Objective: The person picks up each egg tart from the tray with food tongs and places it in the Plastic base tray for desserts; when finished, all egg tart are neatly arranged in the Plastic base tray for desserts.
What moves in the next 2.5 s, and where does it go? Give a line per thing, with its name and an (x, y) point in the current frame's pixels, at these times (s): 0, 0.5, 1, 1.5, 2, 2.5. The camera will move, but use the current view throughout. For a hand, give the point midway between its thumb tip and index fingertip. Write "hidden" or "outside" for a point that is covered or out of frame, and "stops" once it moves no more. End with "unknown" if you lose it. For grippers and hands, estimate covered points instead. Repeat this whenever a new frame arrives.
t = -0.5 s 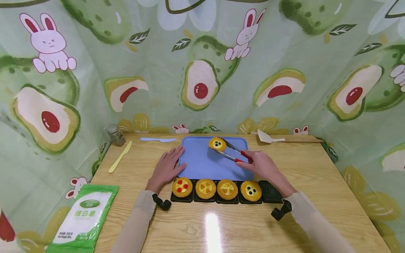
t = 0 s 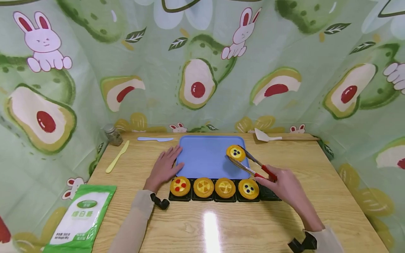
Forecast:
egg tart with blueberries: (235, 153) (261, 171) (272, 184) stops
metal food tongs with red handles: (252, 166) (279, 189) (289, 203) (289, 204) (293, 201) (296, 180)
right hand: (258, 173) (283, 196) (294, 210) (294, 211) (298, 210) (299, 193)

